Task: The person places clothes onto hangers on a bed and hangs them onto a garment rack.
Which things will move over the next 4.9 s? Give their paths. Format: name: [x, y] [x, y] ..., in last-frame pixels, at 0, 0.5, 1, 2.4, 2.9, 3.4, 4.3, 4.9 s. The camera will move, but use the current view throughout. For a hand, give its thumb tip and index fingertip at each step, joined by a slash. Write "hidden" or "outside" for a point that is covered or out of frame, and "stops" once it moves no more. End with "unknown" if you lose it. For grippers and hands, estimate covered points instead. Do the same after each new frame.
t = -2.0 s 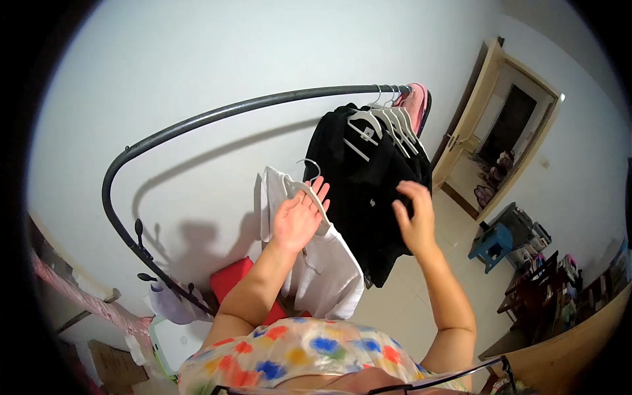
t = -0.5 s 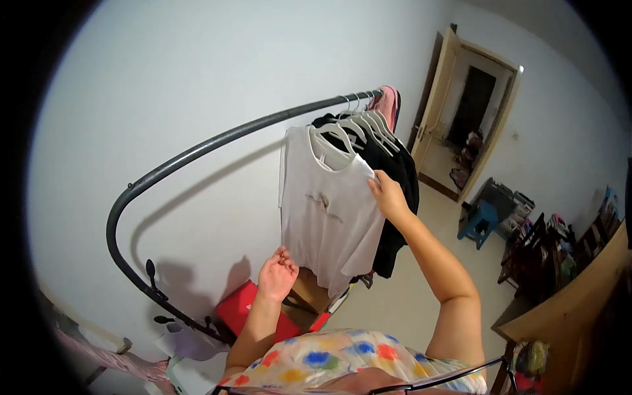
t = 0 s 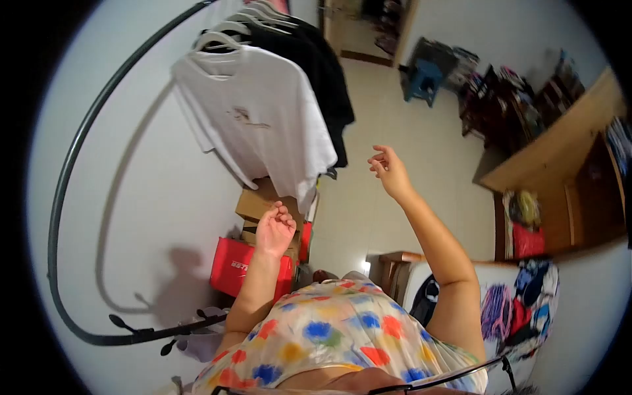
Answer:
navy shorts with white stripes: [427, 294] [427, 294] [427, 294] [427, 294] [427, 294] [427, 294] [444, 296] [460, 317]
white plastic hanger: hidden hidden [459, 377] [435, 369] [458, 370] [450, 360] [442, 385] [463, 378]
left hand: [276, 209]/[278, 204] [386, 245]/[389, 241] [454, 327]/[456, 325] [460, 337]/[460, 336] [468, 337]/[464, 334] [458, 327]/[455, 327] [460, 322]/[459, 318] [472, 332]/[478, 331]
right hand: [373, 161]/[375, 148] [458, 276]/[461, 269] [448, 379]/[450, 375] [419, 373]/[416, 377] [446, 390]/[444, 389] [453, 371]/[451, 368] [440, 394]/[437, 393] [466, 383]/[470, 375]

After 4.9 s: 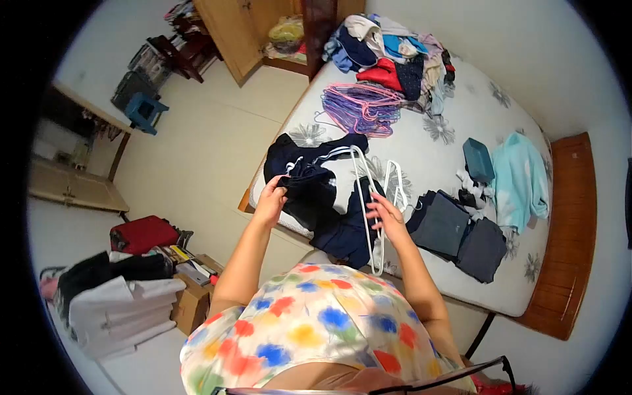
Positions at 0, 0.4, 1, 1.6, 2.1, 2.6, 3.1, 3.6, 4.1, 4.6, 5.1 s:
navy shorts with white stripes: [308, 173] [321, 234] [315, 238] [324, 235] [288, 219] [288, 228] [295, 232] [299, 244] [290, 243] [279, 229] [282, 225]
white plastic hanger: [369, 207] [329, 254] [340, 216] [344, 217] [330, 271] [315, 263] [308, 262] [317, 252] [317, 230] [296, 210] [279, 222]
left hand: [286, 190]/[289, 180] [300, 257]/[301, 249] [249, 256]/[257, 249] [284, 215]/[283, 216] [256, 203]/[252, 206] [272, 240]/[267, 235] [287, 255]/[279, 238] [310, 258]/[300, 245] [277, 235]/[263, 227] [244, 227]/[235, 220] [230, 238]/[221, 233]
right hand: [378, 207]/[374, 194] [329, 275]/[329, 249] [345, 231]/[346, 224] [352, 247]/[353, 236] [363, 279]/[352, 264] [318, 261]/[312, 241] [328, 275]/[321, 261] [315, 266]/[327, 259] [319, 274]/[320, 263] [305, 263]/[296, 251] [325, 238]/[329, 234]

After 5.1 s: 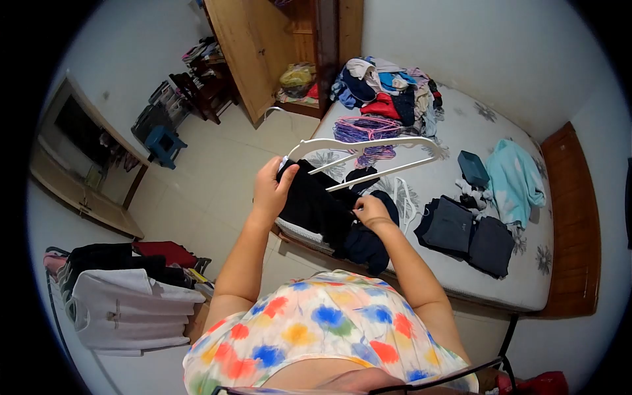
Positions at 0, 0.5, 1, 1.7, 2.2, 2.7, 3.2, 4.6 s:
navy shorts with white stripes: [316, 205] [335, 205] [331, 205] [330, 194] [383, 176] [458, 230] [466, 241] [446, 249]
white plastic hanger: [331, 158] [336, 178] [331, 174] [336, 153] [437, 155] [521, 225] [501, 224] [464, 224]
plain navy pants: [365, 242] [365, 242] [365, 242] [365, 242] [365, 242] [365, 242] [365, 242] [399, 212]
left hand: [297, 165]/[286, 170] [297, 181]/[284, 180] [296, 177]/[289, 172] [277, 162]/[259, 139] [337, 197]/[334, 178] [385, 223]/[385, 221] [447, 254]/[439, 254] [392, 235]/[398, 223]
right hand: [352, 211]/[356, 209] [411, 192]/[404, 175] [384, 182]/[381, 155] [389, 163]/[396, 157] [456, 192]/[457, 196] [520, 261]/[518, 260] [516, 241]/[515, 246] [458, 233]/[458, 229]

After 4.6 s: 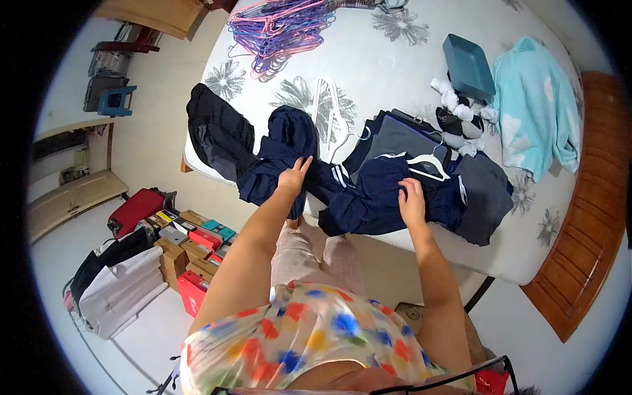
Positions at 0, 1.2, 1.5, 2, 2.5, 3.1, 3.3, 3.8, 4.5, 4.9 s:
navy shorts with white stripes: [390, 197] [412, 193] stops
black shorts with gray lining: [219, 133] [219, 133] [219, 133] [220, 132] [193, 141] [176, 207] [168, 211] [175, 235] [174, 238] [166, 227]
white plastic hanger: [331, 117] [328, 106] [314, 95] [288, 99] [245, 130] [174, 168] [165, 201] [128, 210] [122, 208] [115, 205]
plain navy pants: [281, 160] [294, 170] [296, 166] [312, 172] stops
left hand: [296, 179]/[309, 159] [262, 195]/[264, 187] [245, 183]/[241, 169] [216, 155]/[217, 155] [180, 159]/[185, 148] [124, 218]/[125, 196] [112, 211]/[112, 190] [142, 248]/[121, 212] [121, 229]/[116, 211] [121, 233]/[134, 227]
right hand: [402, 191]/[402, 183] [334, 134]/[342, 142] [324, 118]/[337, 113] [304, 113]/[313, 102] [257, 130]/[256, 132] [190, 199]/[192, 175] [168, 208]/[173, 185] [133, 223]/[139, 208] [146, 234]/[148, 225] [132, 224]/[131, 217]

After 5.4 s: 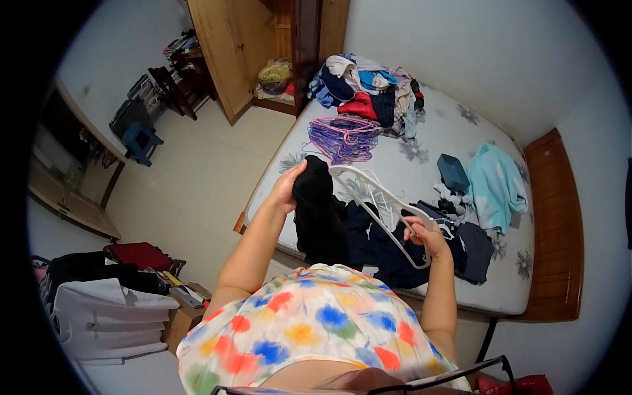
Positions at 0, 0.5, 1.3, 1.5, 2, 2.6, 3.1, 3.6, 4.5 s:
black shorts with gray lining: [318, 212] [324, 217] [379, 239] [408, 247] [462, 246] [453, 242] [473, 250] [480, 254] [479, 252]
white plastic hanger: [387, 212] [371, 219] [406, 226] [422, 228] [456, 194] [447, 170] [445, 194] [447, 203] [456, 203]
left hand: [304, 160]/[316, 166] [333, 180]/[326, 175] [377, 210]/[374, 200] [407, 218]/[400, 210] [441, 200]/[424, 202] [441, 189]/[425, 191] [429, 206]/[412, 210] [421, 215]/[408, 214] [421, 211]/[415, 203]
right hand: [413, 225]/[403, 219] [386, 229]/[379, 224] [422, 227]/[413, 232] [439, 224]/[431, 224] [455, 231]/[460, 219] [438, 253]/[435, 240] [480, 230]/[477, 225] [498, 226]/[497, 222] [495, 218]/[496, 214]

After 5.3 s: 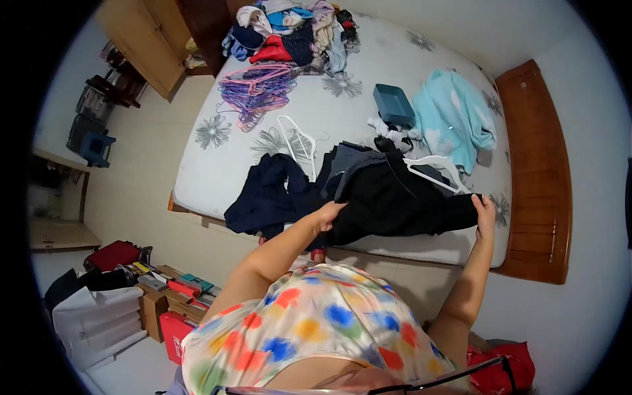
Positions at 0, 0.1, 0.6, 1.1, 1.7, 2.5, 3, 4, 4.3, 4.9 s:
black shorts with gray lining: [395, 202] [399, 206] [365, 210] [355, 206] [337, 210] stops
white plastic hanger: [436, 173] [434, 178] [383, 180] [377, 180] [373, 175] stops
plain navy pants: [272, 196] [272, 196] [272, 196] [272, 196] [269, 201] [253, 189] [187, 177] [216, 185] [233, 182] [180, 176]
white plastic hanger: [299, 146] [299, 146] [299, 146] [299, 146] [299, 146] [293, 135] [223, 128] [182, 101] [212, 78] [205, 122]
left hand: [350, 202]/[353, 209] [357, 207]/[359, 217] [319, 213]/[319, 219] [316, 206]/[307, 204] [246, 222]/[225, 225] [210, 191]/[214, 190] [156, 144]/[162, 139] [205, 182]/[212, 165] [210, 182]/[217, 174] [147, 148]/[146, 134]
right hand: [474, 195]/[471, 198] [467, 198]/[464, 201] [411, 190]/[414, 194] [395, 186]/[401, 182] [310, 165]/[312, 160] [300, 155]/[299, 158] [220, 161]/[227, 158] [187, 151]/[191, 141] [208, 141]/[215, 128] [233, 154]/[232, 161]

